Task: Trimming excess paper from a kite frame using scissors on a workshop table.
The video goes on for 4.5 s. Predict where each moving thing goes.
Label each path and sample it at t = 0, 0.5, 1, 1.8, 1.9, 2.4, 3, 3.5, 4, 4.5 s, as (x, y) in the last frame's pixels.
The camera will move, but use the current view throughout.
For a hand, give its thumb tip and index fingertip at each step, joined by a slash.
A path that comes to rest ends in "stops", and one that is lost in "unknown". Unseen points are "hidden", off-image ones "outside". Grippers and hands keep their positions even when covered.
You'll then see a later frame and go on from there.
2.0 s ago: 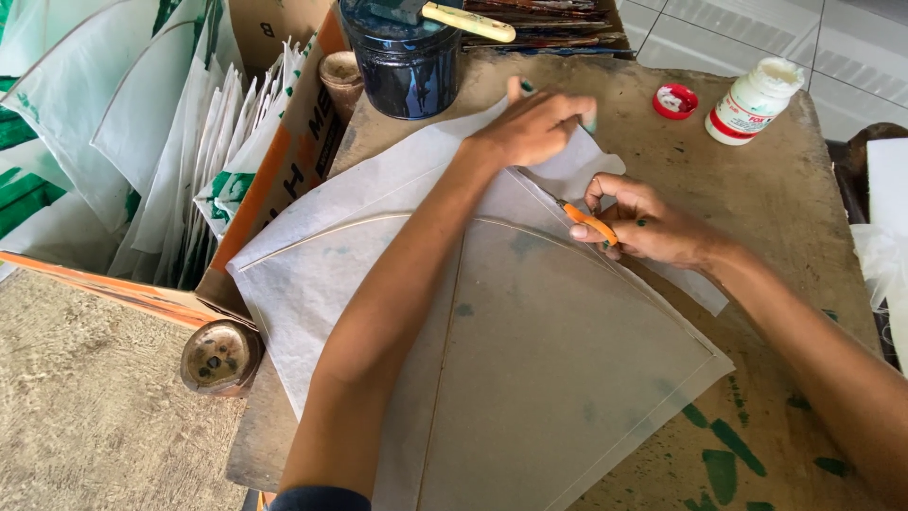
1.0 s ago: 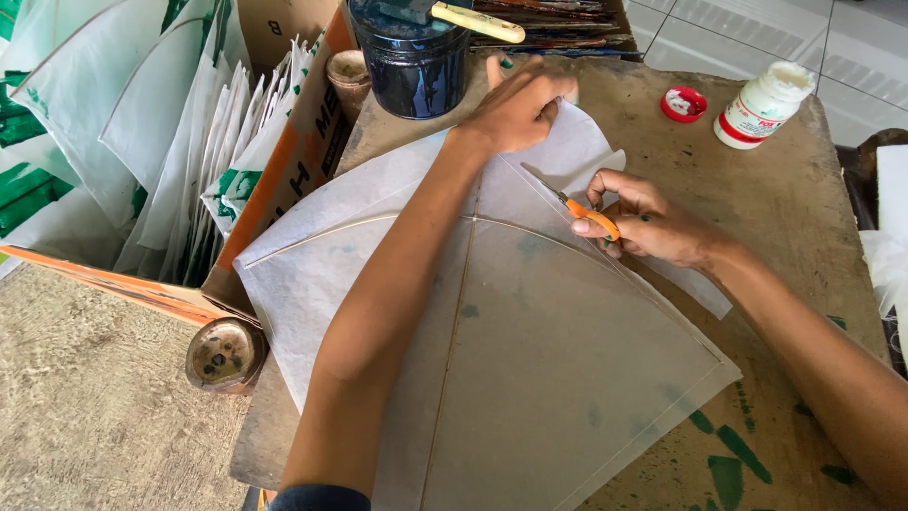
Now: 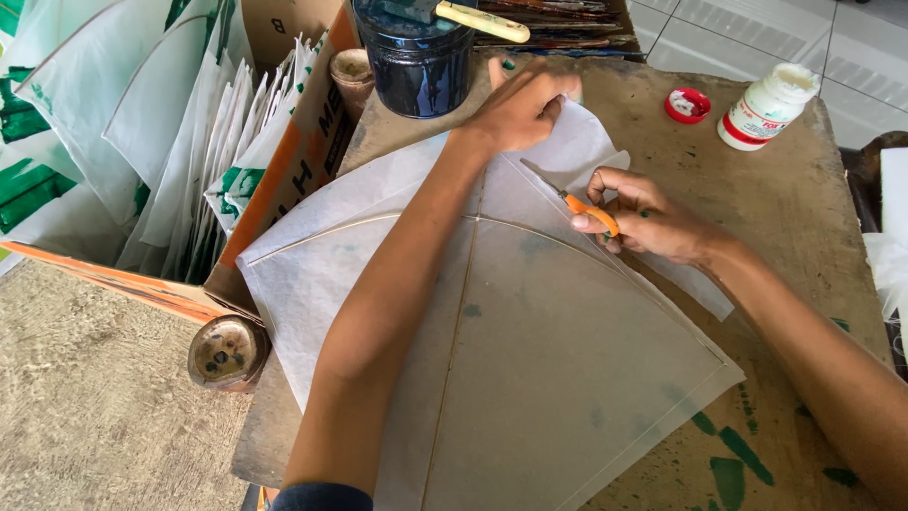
orange-handled scissors: (579, 206) (576, 204) (572, 200) (565, 193) (565, 193) (562, 189) (557, 186) stops
white paper offcut strip: (586, 153) (586, 150) (586, 148) (584, 143) (583, 143) (582, 141) (581, 138) (581, 139) (569, 140) (565, 138)
left hand: (537, 102)/(564, 114) (538, 101)/(564, 113) (542, 101)/(567, 111) (538, 103)/(567, 111) (542, 100)/(563, 113) (547, 98)/(562, 105) (549, 97)/(568, 103) (540, 89)/(567, 94) (526, 79)/(545, 71) (537, 76)/(544, 68)
right hand: (573, 224)/(604, 212) (570, 222)/(604, 208) (566, 220)/(599, 206) (560, 208)/(589, 200) (560, 208)/(588, 198) (556, 205)/(586, 195) (550, 201)/(580, 191) (551, 205)/(580, 194) (552, 203)/(582, 192) (547, 199)/(577, 188)

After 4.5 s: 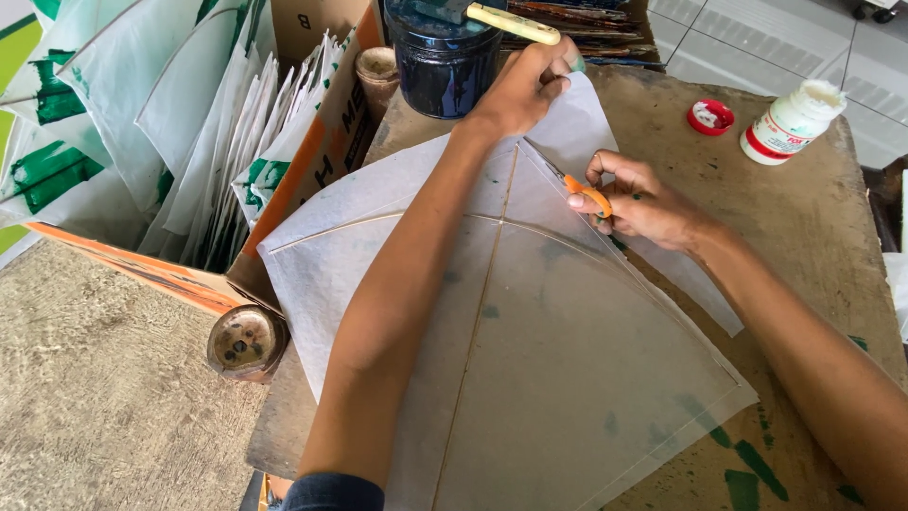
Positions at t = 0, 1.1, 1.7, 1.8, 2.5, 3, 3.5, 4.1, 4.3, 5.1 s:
orange-handled scissors: (577, 187) (570, 177) (569, 179) (569, 178) (564, 172) (560, 166) (558, 162) (554, 156) (552, 155) (546, 150)
white paper offcut strip: (589, 143) (589, 137) (589, 137) (590, 136) (590, 129) (593, 125) (593, 122) (595, 117) stops
right hand: (570, 203)/(600, 193) (562, 190)/(591, 189) (562, 194)/(592, 186) (563, 194)/(592, 186) (557, 186)/(585, 178) (553, 179)/(580, 175) (550, 175)/(578, 170) (545, 167)/(574, 164) (545, 167)/(575, 162) (535, 159)/(565, 154)

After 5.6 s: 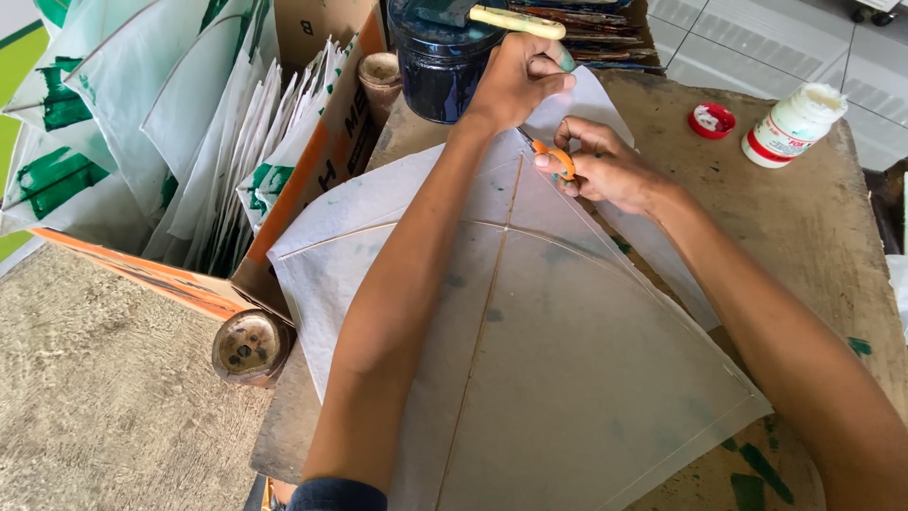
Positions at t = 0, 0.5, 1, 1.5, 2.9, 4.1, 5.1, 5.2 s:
orange-handled scissors: (545, 150) (544, 149) (614, 192) (727, 237) outside outside outside outside
white paper offcut strip: (597, 114) (599, 114) (625, 161) (673, 183) (891, 305) (907, 309) outside outside
left hand: (575, 81)/(562, 84) (574, 84)/(563, 85) (562, 99)/(581, 113) (631, 123)/(620, 122) outside outside outside outside
right hand: (537, 160)/(565, 157) (535, 159)/(568, 153) (602, 213)/(632, 201) (723, 273)/(723, 181) outside outside outside outside

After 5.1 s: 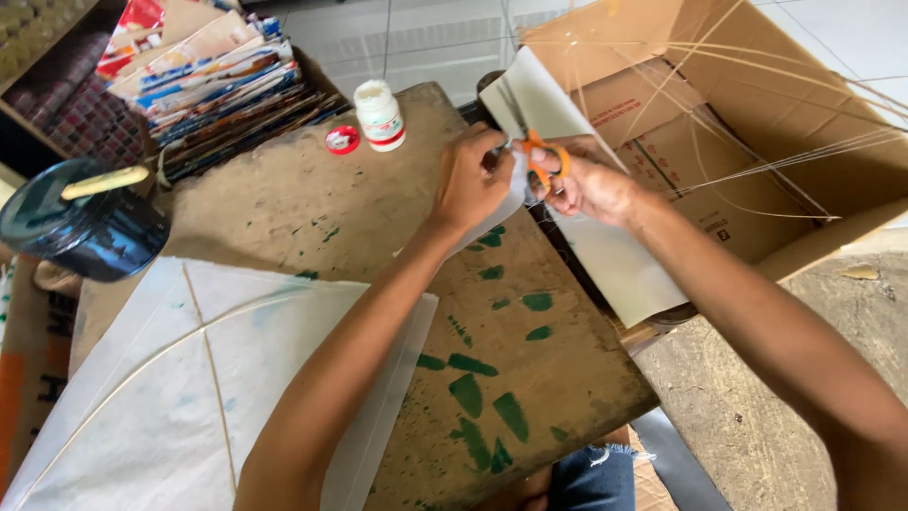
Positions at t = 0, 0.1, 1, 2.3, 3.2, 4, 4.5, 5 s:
orange-handled scissors: (532, 145) (535, 144) (534, 141) (533, 140) (540, 137) (558, 117) (578, 102) (557, 114)
white paper offcut strip: (511, 192) (509, 193) (502, 188) (505, 180) (503, 167) (528, 117) (530, 118) (523, 138)
left hand: (505, 150)/(506, 155) (505, 147)/(504, 152) (490, 144)/(483, 147) (506, 140)/(506, 149) (496, 122)/(490, 119) (531, 115)/(535, 111) (535, 114)/(527, 104) (538, 105)/(531, 102)
right hand: (529, 146)/(533, 172) (527, 149)/(531, 175) (538, 143)/(513, 152) (530, 152)/(521, 166) (537, 154)/(513, 129) (558, 117)/(562, 155) (591, 100)/(549, 103) (552, 120)/(550, 138)

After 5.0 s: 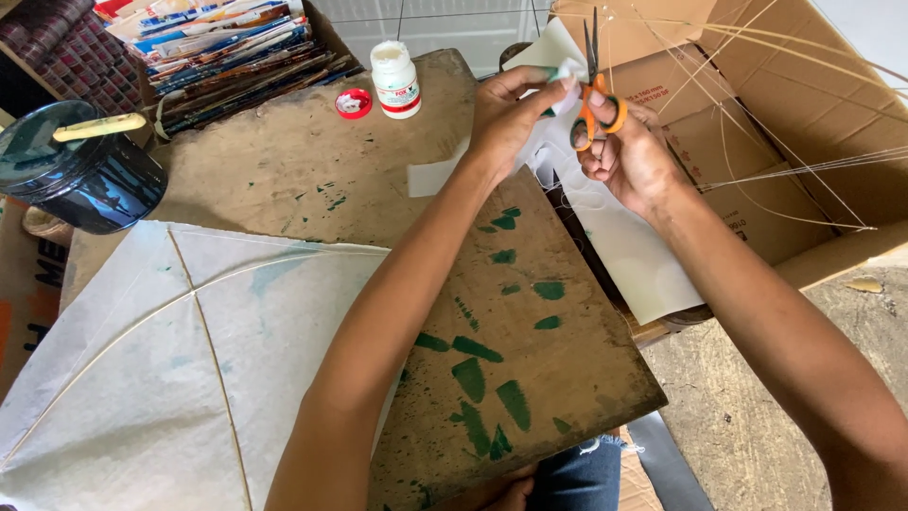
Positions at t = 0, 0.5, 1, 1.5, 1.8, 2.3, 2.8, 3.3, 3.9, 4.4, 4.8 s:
orange-handled scissors: (593, 92) (605, 87) (580, 116) (578, 119) (569, 124) (453, 154) (228, 199) (323, 206) (367, 174) (415, 164) (446, 173)
white paper kite with bamboo frame: (216, 369) (216, 369) (216, 369) (216, 369) (216, 369) (216, 369) (221, 398) (218, 399) (206, 401) (249, 378) (258, 367)
white paper offcut strip: (552, 116) (569, 120) (547, 147) hidden hidden hidden hidden hidden hidden hidden hidden
left hand: (571, 82)/(564, 78) (581, 101)/(580, 86) (543, 146)/(539, 147) (552, 161)/(515, 173) (549, 149)/(505, 165) (363, 195)/(359, 188) (213, 301)/(223, 280) (231, 280)/(246, 279) (306, 321)/(330, 331) (356, 316)/(382, 330) (389, 200)/(380, 207)
right hand: (589, 98)/(581, 119) (598, 92)/(591, 123) (564, 120)/(561, 138) (561, 125)/(557, 133) (552, 134)/(551, 138) (441, 169)/(444, 155) (238, 221)/(233, 200) (308, 227)/(329, 213) (353, 196)/(368, 182) (407, 186)/(414, 168) (439, 195)/(440, 173)

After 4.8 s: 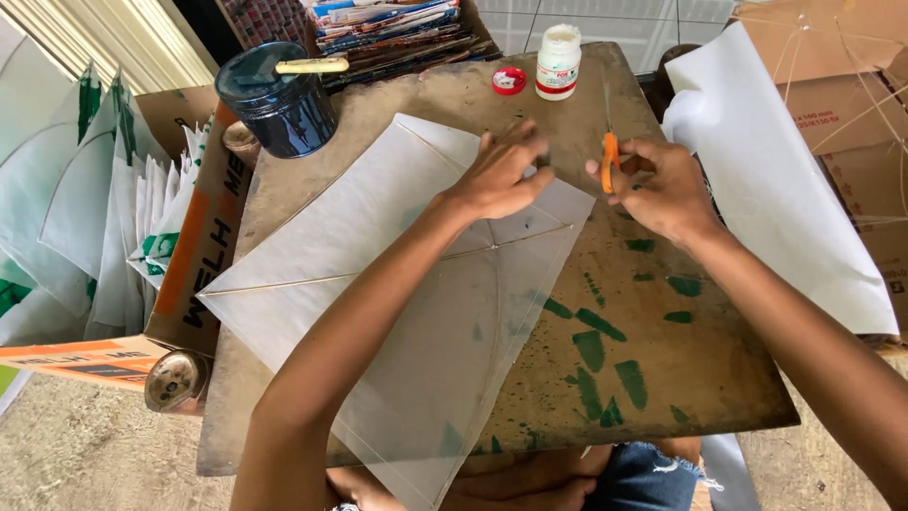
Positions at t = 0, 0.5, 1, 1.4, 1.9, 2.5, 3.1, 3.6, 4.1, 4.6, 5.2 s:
orange-handled scissors: (609, 148) (614, 159) (618, 148) (623, 144) (631, 165) (564, 149) (602, 161) (611, 183) (611, 188) (602, 186) (605, 182)
white paper kite with bamboo frame: (411, 284) (417, 281) (425, 279) (418, 281) (419, 276) (406, 274) (405, 267) (409, 262) stops
left hand: (545, 165)/(535, 170) (554, 181)/(560, 166) (552, 177)/(557, 176) (552, 174)/(551, 183) (568, 165)/(554, 170) (503, 137)/(499, 144) (520, 144)/(503, 149) (540, 145)/(532, 151) (553, 158)/(542, 163) (561, 154)/(549, 160) (563, 153)/(554, 159)
right hand: (598, 167)/(600, 148) (595, 176)/(607, 175) (598, 161)/(603, 162) (603, 153)/(603, 161) (622, 177)/(613, 186) (555, 154)/(549, 173) (606, 171)/(605, 191) (617, 197)/(619, 214) (618, 201)/(620, 218) (607, 199)/(616, 217) (613, 192)/(615, 210)

